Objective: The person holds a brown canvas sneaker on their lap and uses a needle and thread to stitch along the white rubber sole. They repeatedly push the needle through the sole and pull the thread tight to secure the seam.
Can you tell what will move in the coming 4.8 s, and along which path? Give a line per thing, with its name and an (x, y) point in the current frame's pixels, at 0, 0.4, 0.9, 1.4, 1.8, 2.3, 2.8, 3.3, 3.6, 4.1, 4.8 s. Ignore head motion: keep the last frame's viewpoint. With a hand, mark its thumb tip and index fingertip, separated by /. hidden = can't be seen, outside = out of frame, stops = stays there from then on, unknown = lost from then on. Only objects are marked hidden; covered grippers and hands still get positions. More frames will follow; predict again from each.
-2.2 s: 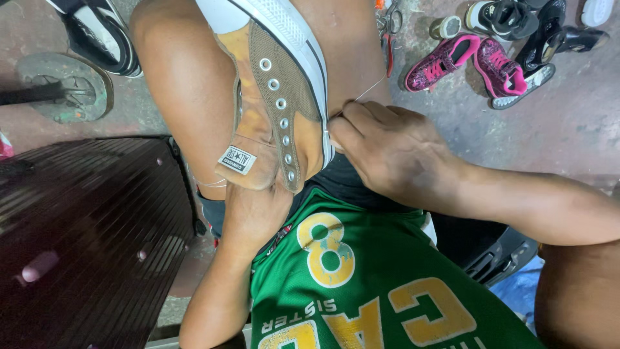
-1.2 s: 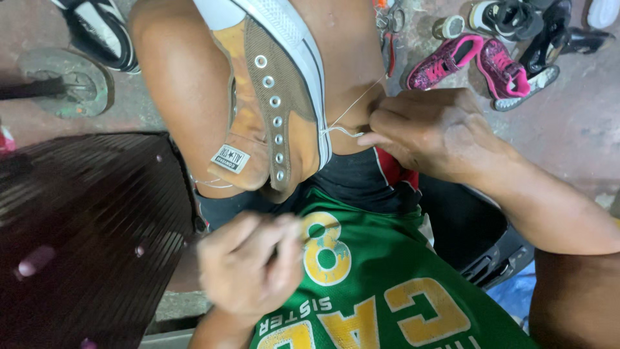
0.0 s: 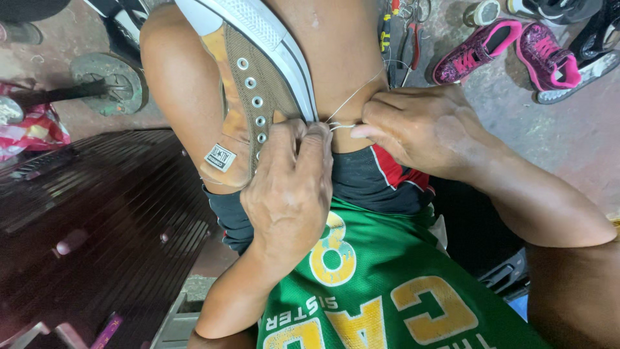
brown canvas sneaker: (260, 89) (262, 87) (255, 93) (249, 91) (246, 95) (247, 97) (259, 98) (264, 102) (262, 99) stops
wooden-handled stitching awl: (355, 124) hidden hidden hidden hidden hidden (346, 151) (341, 143) (343, 149) (345, 139) (352, 142)
white thread: (343, 109) (341, 112) (334, 159) (367, 94) (324, 111) (328, 113) (318, 136) (186, 190) (313, 133) (324, 141) (308, 136)
left hand: (324, 140)/(319, 127) (296, 145)/(292, 142) (334, 166)/(320, 111) (343, 173)/(291, 95) (344, 165)/(277, 93) (317, 185)/(290, 148) (258, 179)/(252, 173) (154, 190)/(155, 219) (265, 179)/(260, 163) (264, 172)/(263, 164) (285, 157)/(274, 152)
right hand: (357, 137)/(382, 125) (326, 182)/(341, 154) (363, 161)/(362, 154) outside/(532, 5) (411, 78)/(389, 80) (350, 151)/(346, 112) (304, 179)/(324, 120) (296, 157)/(318, 110) (311, 174)/(323, 100) (312, 154)/(322, 111) (351, 107)/(352, 124)

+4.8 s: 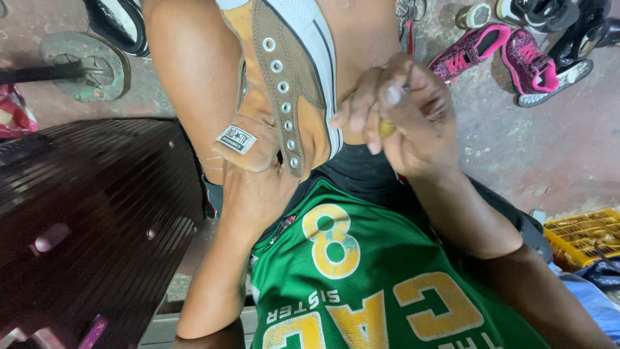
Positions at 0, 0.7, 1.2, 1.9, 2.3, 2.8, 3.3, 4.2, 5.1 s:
brown canvas sneaker: (281, 80) (278, 73) (280, 70) (275, 74) (261, 85) (261, 85) (276, 79) (279, 73) (304, 83)
wooden-handled stitching awl: (387, 126) (369, 83) (378, 63) (376, 124) (375, 152) (371, 149) (354, 125) hidden (392, 107)
white thread: (341, 118) (211, 163) (212, 162) (363, 98) (364, 96) (364, 96) (364, 96) (364, 96) (258, 184)
left hand: (305, 142)/(293, 137) (316, 139)/(299, 138) (307, 142)/(298, 144) (306, 145)/(289, 132) (283, 145)/(266, 113) (286, 149)/(268, 118) (307, 146)/(299, 131) (299, 136)/(295, 112) (257, 191)/(244, 188)
right hand: (389, 89)/(386, 108) (334, 61)/(351, 84) (343, 40)/(356, 72) (427, 88)/(414, 73) (356, 143)/(341, 125) (352, 137)/(335, 119) (368, 136)/(345, 114) (322, 127)/(310, 113) (374, 111)/(370, 102)

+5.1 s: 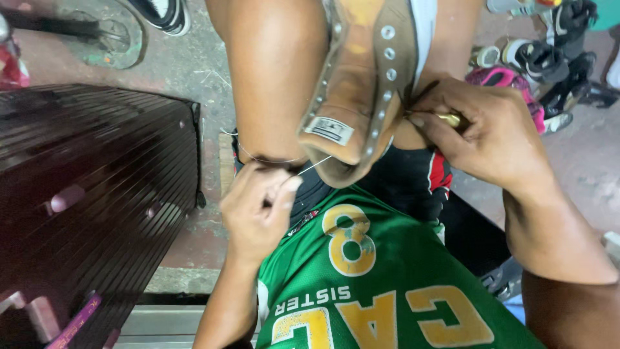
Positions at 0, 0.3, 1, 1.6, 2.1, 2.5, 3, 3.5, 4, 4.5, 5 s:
brown canvas sneaker: (363, 82) (355, 76) (335, 76) (344, 74) (339, 74) (360, 70) (362, 66) (345, 72) (353, 73) stops
wooden-handled stitching awl: (441, 118) (401, 114) hidden hidden (439, 112) (442, 122) (447, 135) (451, 150) hidden hidden hidden
white thread: (312, 167) (323, 175) (263, 153) (263, 152) (410, 114) (406, 123) (429, 116) (412, 148) (424, 150) (407, 143) (424, 113)
left hand: (297, 177)/(285, 171) (299, 173)/(311, 172) (325, 146)/(330, 132) (331, 148)/(337, 129) (322, 163)/(323, 160) (401, 173)/(404, 155) (394, 133)/(403, 115) (397, 165)/(414, 99) (410, 163)/(403, 91) (405, 162)/(413, 81) (416, 164)/(404, 79)
right hand: (423, 119)/(421, 111) (410, 118)/(411, 112) (400, 134)/(402, 122) (402, 122)/(418, 116) (439, 116)/(478, 113) (419, 142)/(465, 140) (395, 143)/(415, 114) (403, 159)/(413, 146) (460, 138)/(468, 131) (417, 154)/(420, 134) (530, 55)/(534, 45)

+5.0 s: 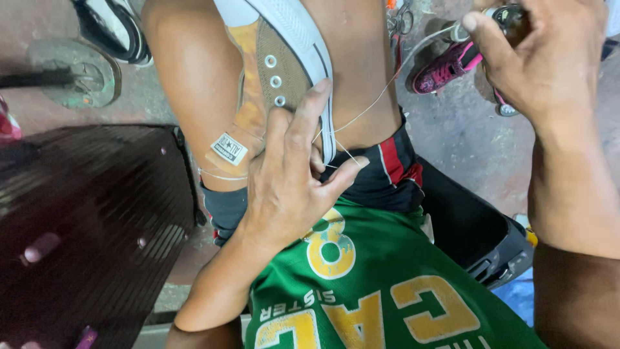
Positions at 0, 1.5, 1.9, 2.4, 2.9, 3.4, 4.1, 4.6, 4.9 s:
brown canvas sneaker: (276, 87) (275, 87) (280, 90) (289, 86) (287, 86) (279, 89) (283, 86) (274, 55) (273, 57)
wooden-handled stitching awl: hidden (360, 150) (388, 141) (362, 132) (387, 142) (362, 127) (363, 100) (348, 89) (338, 82)
white thread: (363, 112) (350, 108) (353, 136) (202, 174) (343, 124) (347, 134) (374, 52) (364, 28) (358, 27)
left hand: (362, 164)/(315, 90) (364, 165)/(317, 89) (261, 180)/(253, 158) (153, 173)/(154, 218) (287, 156)/(284, 132) (276, 160)/(275, 159) (288, 145)/(285, 138) (296, 139)/(294, 138) (285, 136)/(285, 137)
right hand: (467, 35)/(467, 25) (376, 139)/(364, 113) (376, 156)/(368, 114) (309, 144)/(342, 94) (359, 169)/(372, 77) (347, 141)/(363, 134) (336, 100)/(346, 119) (294, 51)/(319, 77) (300, 61)/(323, 78)

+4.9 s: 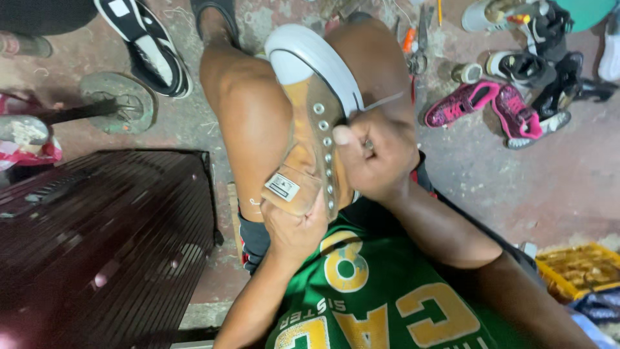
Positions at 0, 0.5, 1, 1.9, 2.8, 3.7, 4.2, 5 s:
brown canvas sneaker: (313, 121) (323, 137) (314, 138) (315, 133) (322, 126) (317, 120) (314, 117) (352, 130)
wooden-handled stitching awl: (368, 146) (401, 171) (431, 193) (382, 178) hidden hidden hidden (428, 150)
white thread: (384, 101) (394, 163) (264, 217) stops
left hand: (318, 183)/(318, 184) (319, 219)/(328, 183) (329, 191)/(318, 163) (331, 189)/(325, 174) (336, 172)/(333, 157) (332, 170)/(326, 152) (327, 165)/(323, 155) (273, 231)/(238, 213)
right hand: (338, 129)/(355, 141) (435, 117)/(424, 130) (406, 179)/(397, 165) (393, 183)/(374, 165) (385, 167)/(374, 155) (366, 169)/(366, 163) (361, 167)/(350, 151) (405, 152)/(411, 151)

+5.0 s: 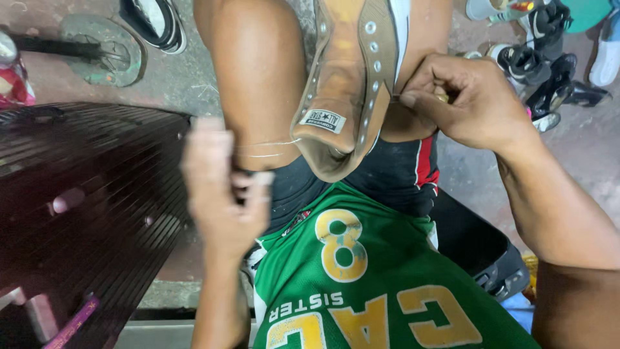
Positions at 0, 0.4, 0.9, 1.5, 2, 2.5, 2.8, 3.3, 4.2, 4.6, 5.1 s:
brown canvas sneaker: (354, 78) (338, 77) (319, 80) (307, 89) (321, 83) (324, 80) (347, 66) (341, 64) (344, 63) (346, 55) (354, 49)
wooden-handled stitching awl: (434, 97) (388, 101) hidden hidden hidden (386, 109) (384, 112) (383, 117) (414, 121) (431, 119) (452, 141)
white thread: (266, 148) (299, 175) (252, 151) (418, 82) (252, 150) (385, 107) (388, 109) (379, 116) (399, 106) (393, 104) (391, 129)
left hand: (259, 171)/(221, 138) (237, 200)/(252, 205) (307, 134)/(310, 132) (313, 147)/(304, 138) (316, 145)/(315, 142) (310, 152)/(316, 158) (327, 160)/(308, 139) (368, 116)/(375, 88) (394, 129)/(398, 105) (350, 120)/(356, 112) (377, 140)/(402, 83)
right hand: (409, 99)/(415, 98) (398, 103)/(399, 103) (393, 108)/(392, 99) (397, 133)/(380, 105) (377, 115)/(393, 110) (405, 122)/(408, 100) (414, 123)/(408, 108) (401, 127)/(386, 140) (433, 133)/(436, 117) (397, 128)/(401, 105) (418, 151)/(423, 150)

